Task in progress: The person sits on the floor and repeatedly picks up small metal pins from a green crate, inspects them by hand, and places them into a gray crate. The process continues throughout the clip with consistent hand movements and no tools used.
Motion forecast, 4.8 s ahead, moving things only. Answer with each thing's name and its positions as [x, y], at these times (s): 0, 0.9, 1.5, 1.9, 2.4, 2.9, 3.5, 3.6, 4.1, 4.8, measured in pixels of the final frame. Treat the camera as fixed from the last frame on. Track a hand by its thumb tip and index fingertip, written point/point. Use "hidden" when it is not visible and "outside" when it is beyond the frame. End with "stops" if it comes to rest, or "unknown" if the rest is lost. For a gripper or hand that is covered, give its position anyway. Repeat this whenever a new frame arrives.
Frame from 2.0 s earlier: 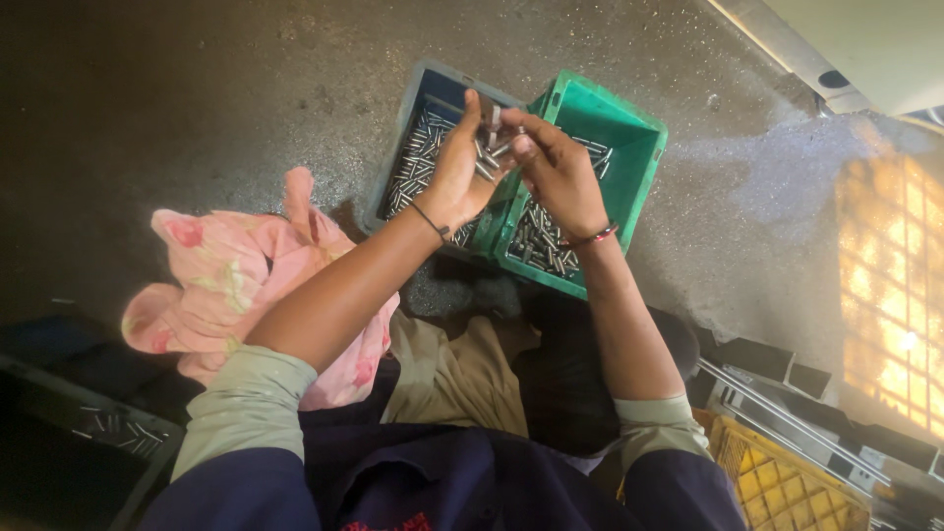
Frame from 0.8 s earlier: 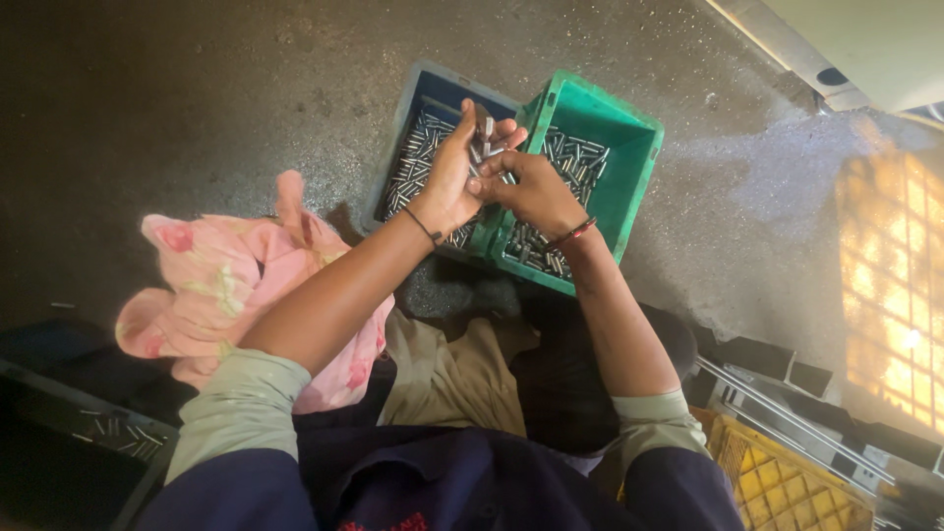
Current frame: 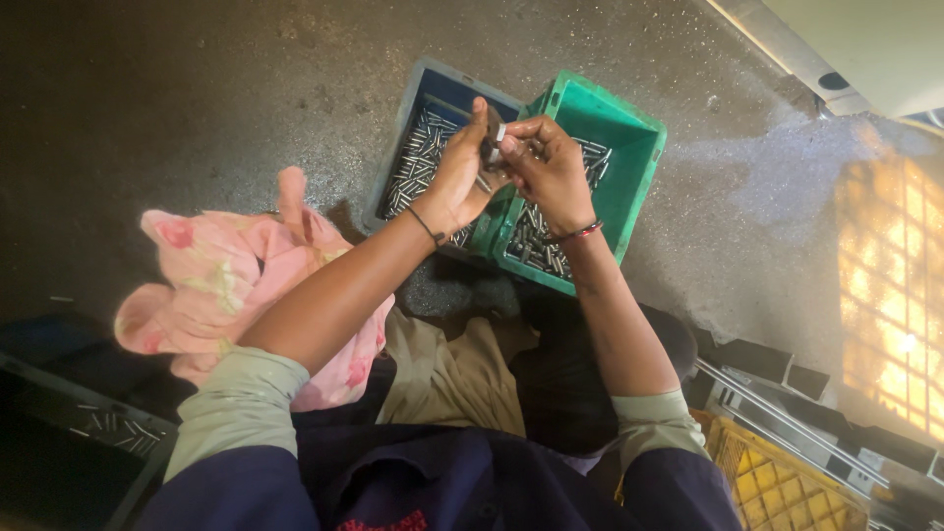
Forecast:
small slotted metal gauge block: [494, 139] [489, 128] [448, 94] [473, 112] [488, 127] [485, 122] [487, 124] [495, 129] [489, 126] [481, 117]
handful of small steel pins: [485, 177] [494, 151] [462, 117] [487, 137] [489, 147] [494, 150] [485, 162] [495, 168] [513, 144] [524, 151]
left hand: [474, 107]/[510, 133] [470, 97]/[497, 121] [419, 69]/[451, 84] [452, 83]/[507, 99] [466, 91]/[506, 111] [461, 98]/[501, 118] [465, 92]/[518, 116] [471, 95]/[516, 117] [466, 89]/[514, 115] [456, 85]/[510, 99]
right hand: [507, 139]/[509, 135] [514, 142]/[508, 130] [516, 137]/[501, 134] [496, 151]/[510, 122] [518, 140]/[517, 131] [526, 140]/[520, 135] [497, 169]/[499, 159] [489, 179]/[495, 161] [512, 146]/[507, 130] [534, 127]/[526, 123]

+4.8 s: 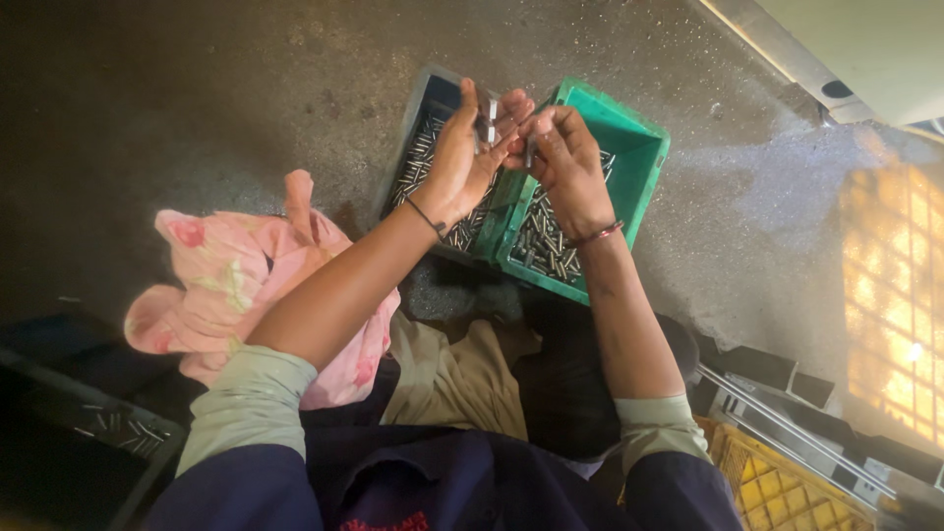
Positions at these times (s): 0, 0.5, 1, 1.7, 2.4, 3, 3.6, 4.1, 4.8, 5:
small slotted metal gauge block: [487, 118] [493, 126] [487, 118] [502, 132] [497, 125] [466, 102] [495, 109] stops
handful of small steel pins: [529, 152] [529, 161] [528, 165] [522, 160] [517, 155] [504, 172] hidden hidden hidden hidden
left hand: [463, 87]/[516, 101] [470, 95]/[527, 109] [459, 89]/[499, 109] [484, 102]/[513, 121] [474, 96]/[509, 127] [437, 73]/[468, 103] [476, 89]/[485, 114] stops
right hand: [539, 129]/[532, 124] [528, 136]/[518, 127] [544, 126]/[524, 140] [486, 161]/[482, 159] [520, 137]/[519, 123] [546, 146]/[531, 123] [544, 163]/[576, 136] [526, 178]/[554, 161] [521, 193]/[546, 167] [523, 197]/[546, 171]

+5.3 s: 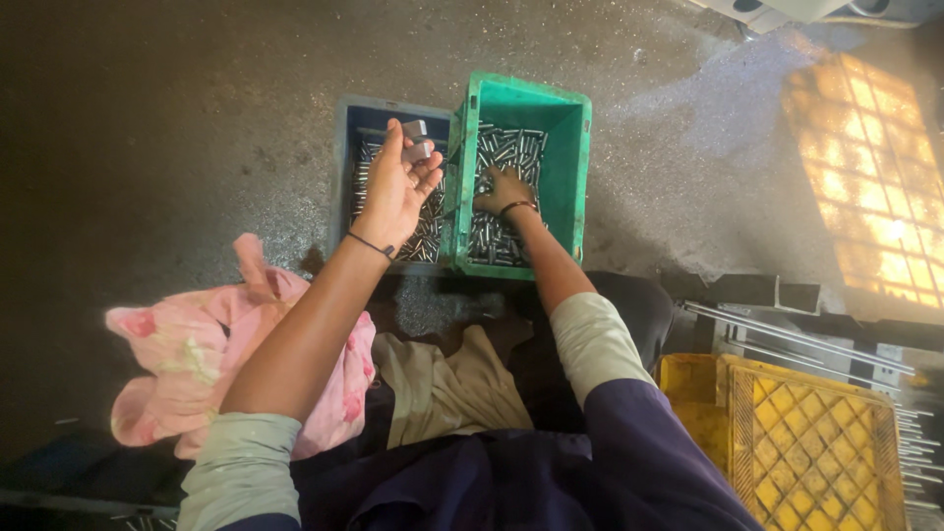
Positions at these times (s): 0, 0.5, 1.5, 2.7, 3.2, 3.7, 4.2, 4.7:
small slotted metal gauge block: [416, 140] [410, 136] [418, 136] [430, 138] [441, 145] [417, 138] [417, 137] [433, 146]
handful of small steel pins: [504, 177] [518, 155] [521, 142] [430, 183] [434, 189] [420, 179] [421, 178] [428, 184]
left hand: [391, 126]/[406, 147] [387, 121]/[404, 142] [391, 128]/[413, 140] [403, 125]/[435, 147] [415, 125]/[447, 142] [385, 120]/[424, 140] [389, 123]/[424, 146] [405, 126]/[441, 149]
right hand: [474, 204]/[485, 175] [531, 140]/[527, 140] [549, 114]/[536, 119] [457, 148]/[449, 133] [455, 147]/[451, 142] [437, 171]/[440, 155] [444, 148]/[434, 139] [448, 146]/[444, 143]

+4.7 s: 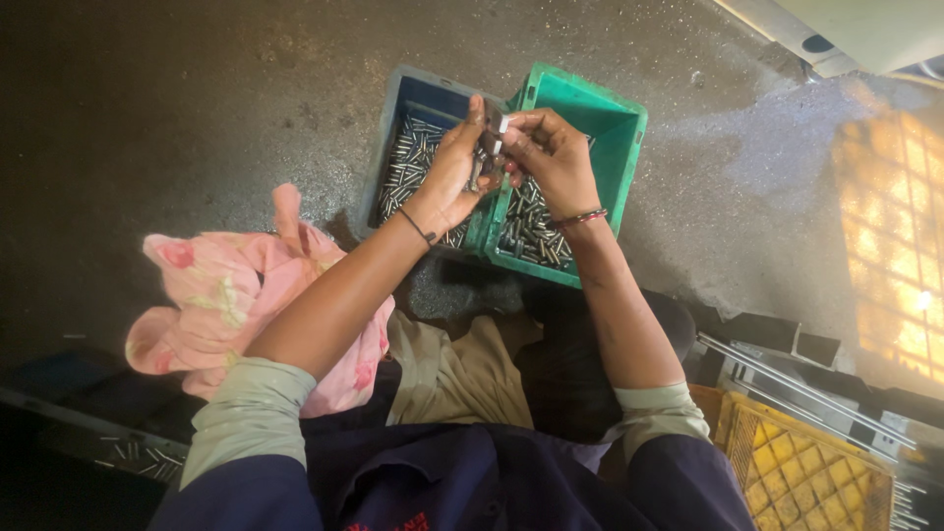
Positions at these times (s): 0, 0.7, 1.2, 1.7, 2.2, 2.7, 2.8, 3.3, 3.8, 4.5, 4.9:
small slotted metal gauge block: [494, 130] [484, 123] [495, 132] [487, 122] [481, 121] [492, 128] [496, 132] [454, 107] [461, 109] [491, 132] [469, 114]
handful of small steel pins: [481, 168] [474, 169] [479, 174] [474, 164] [470, 164] [475, 169] [476, 172] [461, 153] [462, 151] [484, 167] [468, 154]
left hand: [470, 104]/[500, 134] [463, 108]/[491, 129] [474, 104]/[500, 131] [462, 99]/[491, 122] [454, 97]/[492, 119] [467, 100]/[491, 127] [475, 100]/[497, 130] [427, 97]/[457, 114] [432, 96]/[460, 114] [467, 108]/[513, 127] [443, 95]/[484, 116]
right hand: [513, 132]/[508, 128] [489, 147]/[496, 129] [507, 134]/[511, 130] [548, 107]/[527, 132] [524, 122]/[514, 125] [506, 140]/[508, 131] [504, 140]/[510, 133] [485, 152]/[485, 140] [472, 168]/[487, 141] [506, 125]/[501, 124] [505, 130]/[501, 138]

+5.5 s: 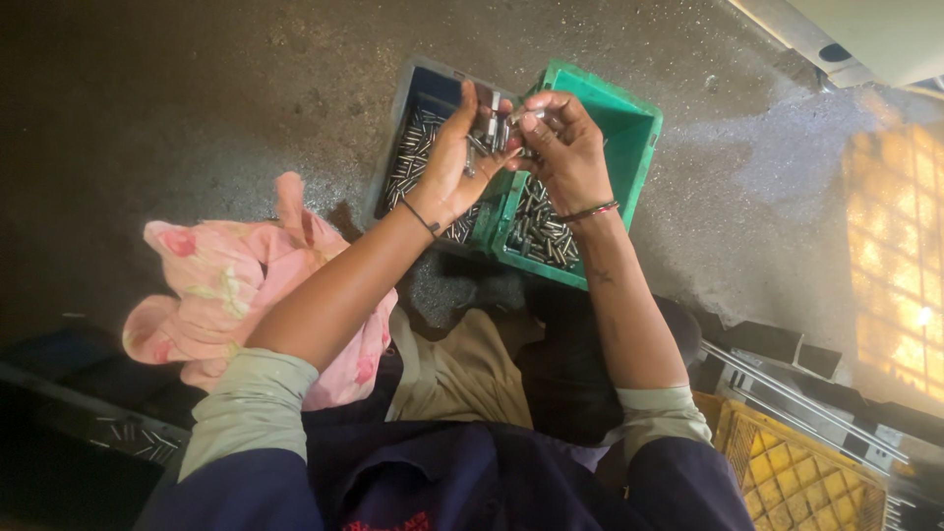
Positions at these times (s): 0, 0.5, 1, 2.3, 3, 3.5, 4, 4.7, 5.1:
left hand: [462, 88]/[498, 110] [468, 91]/[507, 117] [447, 84]/[499, 95] [460, 96]/[503, 112] [456, 85]/[512, 94] [457, 86]/[511, 93] [462, 85]/[508, 94] [452, 84]/[495, 95] [461, 89]/[510, 90]
right hand: [527, 120]/[529, 102] [540, 114]/[520, 116] [509, 138]/[510, 114] [511, 117]/[499, 113] [494, 143]/[504, 113] [515, 128]/[518, 117] [521, 123]/[521, 116] [517, 129]/[525, 109] [496, 137]/[506, 107]

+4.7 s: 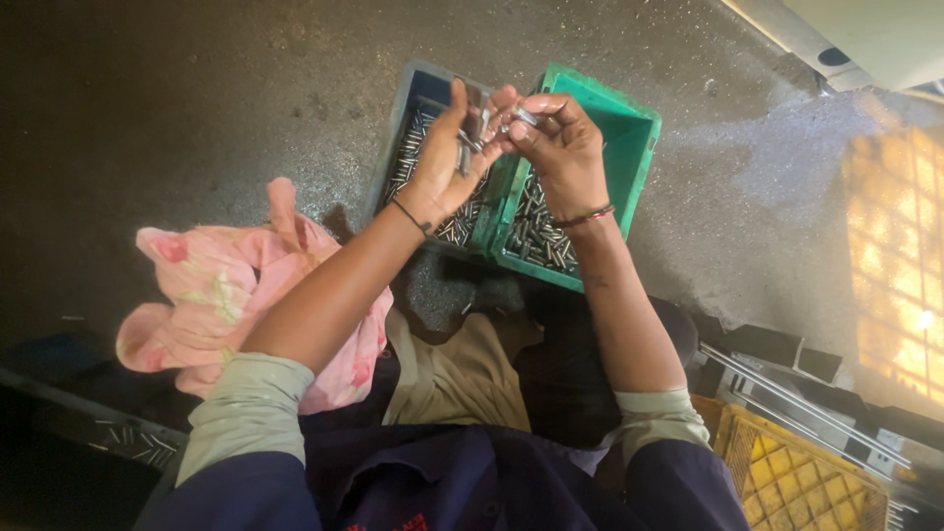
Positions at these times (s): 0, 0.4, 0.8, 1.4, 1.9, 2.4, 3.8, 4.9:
small slotted metal gauge block: [478, 112] [486, 120] [485, 118] [479, 112] [490, 121] [491, 119] [487, 119] [498, 127]
handful of small steel pins: [468, 150] [474, 155] [475, 156] [470, 152] [477, 158] [474, 159] [473, 163] [482, 168]
left hand: [453, 86]/[495, 97] [462, 90]/[510, 92] [461, 90]/[515, 98] [451, 83]/[517, 88] [466, 92]/[521, 101] [462, 90]/[524, 98] [461, 91]/[515, 104] [478, 96]/[527, 110]
right hand: [517, 131]/[525, 111] [497, 138]/[506, 109] [519, 127]/[513, 115] [499, 143]/[503, 128] [512, 130]/[503, 119] [493, 152]/[493, 137] [533, 119]/[511, 119] [496, 134]/[501, 130]

